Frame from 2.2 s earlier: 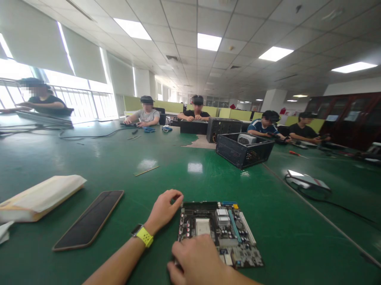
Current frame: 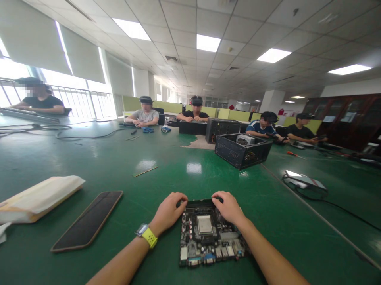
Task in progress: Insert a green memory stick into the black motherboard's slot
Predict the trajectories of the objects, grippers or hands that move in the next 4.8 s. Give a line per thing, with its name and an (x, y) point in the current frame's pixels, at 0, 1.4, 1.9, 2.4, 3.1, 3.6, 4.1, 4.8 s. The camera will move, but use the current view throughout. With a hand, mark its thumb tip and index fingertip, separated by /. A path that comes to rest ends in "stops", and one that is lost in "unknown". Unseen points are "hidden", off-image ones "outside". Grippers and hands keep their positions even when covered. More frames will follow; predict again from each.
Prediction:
black motherboard: (213, 232) (221, 214) (208, 228) (206, 225) (205, 221) (204, 224) (205, 228) (205, 228)
green memory stick: (199, 203) (206, 194) (201, 196) (198, 197) (197, 196) (194, 198) stops
left hand: (186, 202)/(188, 204) (185, 201)/(187, 195) (189, 210)/(194, 199) (128, 195)/(119, 189) (115, 194)/(111, 183) (115, 196)/(113, 183) unknown
right hand: (215, 198)/(212, 199) (191, 229)/(188, 226) (213, 199)/(210, 198) (213, 198)/(210, 200) (212, 198)/(209, 201) (209, 200)/(207, 202) stops

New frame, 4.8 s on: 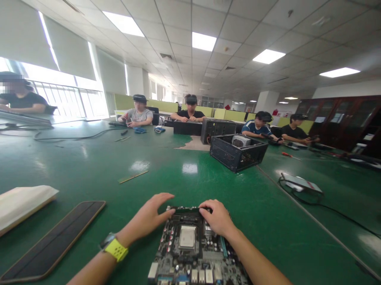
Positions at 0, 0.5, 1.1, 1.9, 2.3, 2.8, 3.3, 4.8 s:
black motherboard: (196, 243) (196, 243) (196, 243) (199, 241) (216, 227) (256, 190) (257, 192) (202, 243)
green memory stick: (187, 211) (189, 210) (188, 209) (190, 210) (203, 201) (242, 179) (242, 180) (196, 210)
left hand: (171, 210)/(173, 198) (176, 212)/(179, 212) (175, 206)/(177, 202) (168, 202)/(167, 205) (165, 203)/(165, 206) (166, 204)/(166, 207) (168, 205)/(168, 208) (182, 228)/(187, 217)
right hand: (202, 210)/(198, 210) (203, 210)/(199, 210) (198, 212)/(197, 209) outside/(155, 264) (179, 247)/(182, 245) (244, 197)/(244, 195) (237, 192)/(237, 197) (210, 211)/(205, 210)

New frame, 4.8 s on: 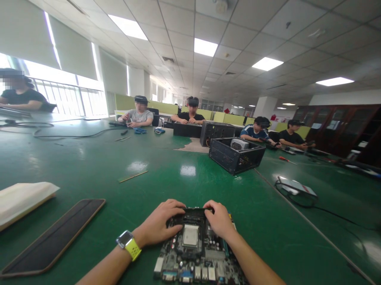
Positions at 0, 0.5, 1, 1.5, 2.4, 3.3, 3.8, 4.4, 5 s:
black motherboard: (199, 242) (200, 243) (200, 243) (203, 242) (227, 219) (203, 238) (203, 238) (241, 193) (207, 241)
green memory stick: (195, 210) (194, 210) (193, 210) (193, 210) (212, 199) (192, 209) (191, 210) (227, 181) (193, 213)
left hand: (180, 227)/(186, 216) (180, 222)/(186, 213) (177, 216)/(182, 212) (174, 207)/(176, 206) (174, 209)/(177, 206) (179, 221)/(183, 212) (172, 205)/(174, 201) (172, 206)/(173, 202) (175, 209)/(177, 206)
right hand: (208, 211)/(203, 211) (208, 211)/(203, 211) (172, 249)/(177, 240) (146, 277)/(163, 262) (195, 229)/(198, 235) (207, 206)/(205, 208) (156, 272)/(170, 255) (225, 202)/(225, 205) (183, 251)/(177, 252)

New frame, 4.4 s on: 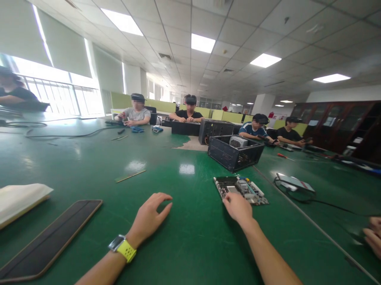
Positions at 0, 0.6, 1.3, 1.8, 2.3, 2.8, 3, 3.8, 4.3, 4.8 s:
black motherboard: (240, 190) (207, 240) (201, 244) (200, 243) (207, 238) (243, 195) (239, 198) (199, 240) stops
green memory stick: (226, 179) (192, 212) (188, 212) (186, 211) (186, 211) (230, 182) (224, 184) (188, 210) stops
left hand: (171, 205)/(172, 201) (174, 208)/(176, 205) (172, 215)/(176, 213) (170, 208)/(174, 204) (167, 204)/(170, 202) (167, 205)/(170, 203) (169, 206)/(172, 205) (172, 212)/(175, 206) (173, 208)/(175, 209) (169, 203)/(174, 204)
right hand: (225, 200)/(224, 203) (183, 251)/(176, 252) (204, 209)/(201, 209) (190, 223)/(190, 222) (159, 283)/(167, 276) (224, 200)/(223, 203) (216, 207)/(218, 211) (206, 207)/(202, 203) (207, 204)/(204, 207) (206, 203)/(204, 203)

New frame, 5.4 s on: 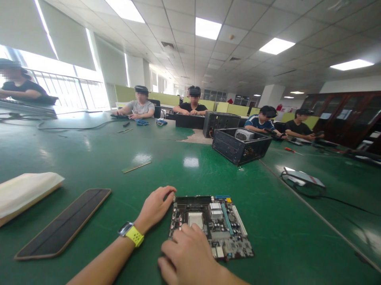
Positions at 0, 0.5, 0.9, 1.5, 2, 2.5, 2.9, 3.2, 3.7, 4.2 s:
black motherboard: (207, 226) (247, 183) (222, 218) (207, 232) (206, 233) (207, 231) (207, 231) (209, 230) (255, 189) (213, 226)
green memory stick: (193, 199) (233, 171) (208, 193) (199, 198) (196, 197) (197, 198) (198, 198) (198, 198) (241, 175) (194, 198)
left hand: (174, 193)/(177, 193) (173, 194)/(176, 193) (176, 197)/(179, 196) (179, 209)/(188, 188) (183, 211)/(192, 198) (180, 209)/(189, 197) (178, 196)/(182, 192) (175, 195)/(178, 192) (175, 197)/(178, 194) (181, 204)/(185, 202)
right hand: (159, 269)/(168, 261) (235, 192)/(233, 194) (196, 229)/(190, 223) (214, 202)/(211, 202) (209, 198)/(203, 197) (212, 202)/(207, 199) (178, 232)/(181, 224) (158, 260)/(167, 256) (232, 193)/(232, 194) (204, 207)/(199, 209)

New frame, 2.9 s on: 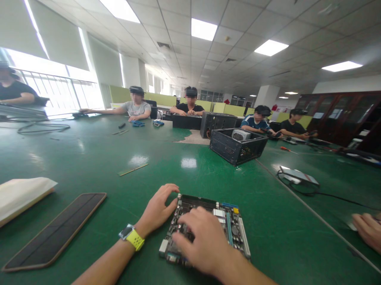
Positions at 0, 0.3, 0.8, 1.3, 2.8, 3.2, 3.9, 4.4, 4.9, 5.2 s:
black motherboard: (207, 231) (208, 232) (253, 189) (212, 228) stops
green memory stick: (197, 199) (197, 199) (238, 176) (192, 199) (199, 199) (199, 198) (198, 199) (198, 199) (193, 201) (197, 199)
left hand: (176, 199)/(180, 194) (173, 197)/(176, 194) (173, 199)/(176, 197) (180, 206)/(183, 204) (184, 214)/(189, 197) (183, 214)/(189, 198) (183, 216)/(188, 200) stops
right hand: (177, 235)/(180, 227) (156, 264)/(166, 260) (230, 193)/(230, 195) (203, 208)/(198, 210) (215, 195)/(212, 196) (215, 196)/(212, 196) (214, 194)/(211, 196) (213, 195)/(211, 194) (201, 204)/(200, 201) (211, 197)/(208, 193)

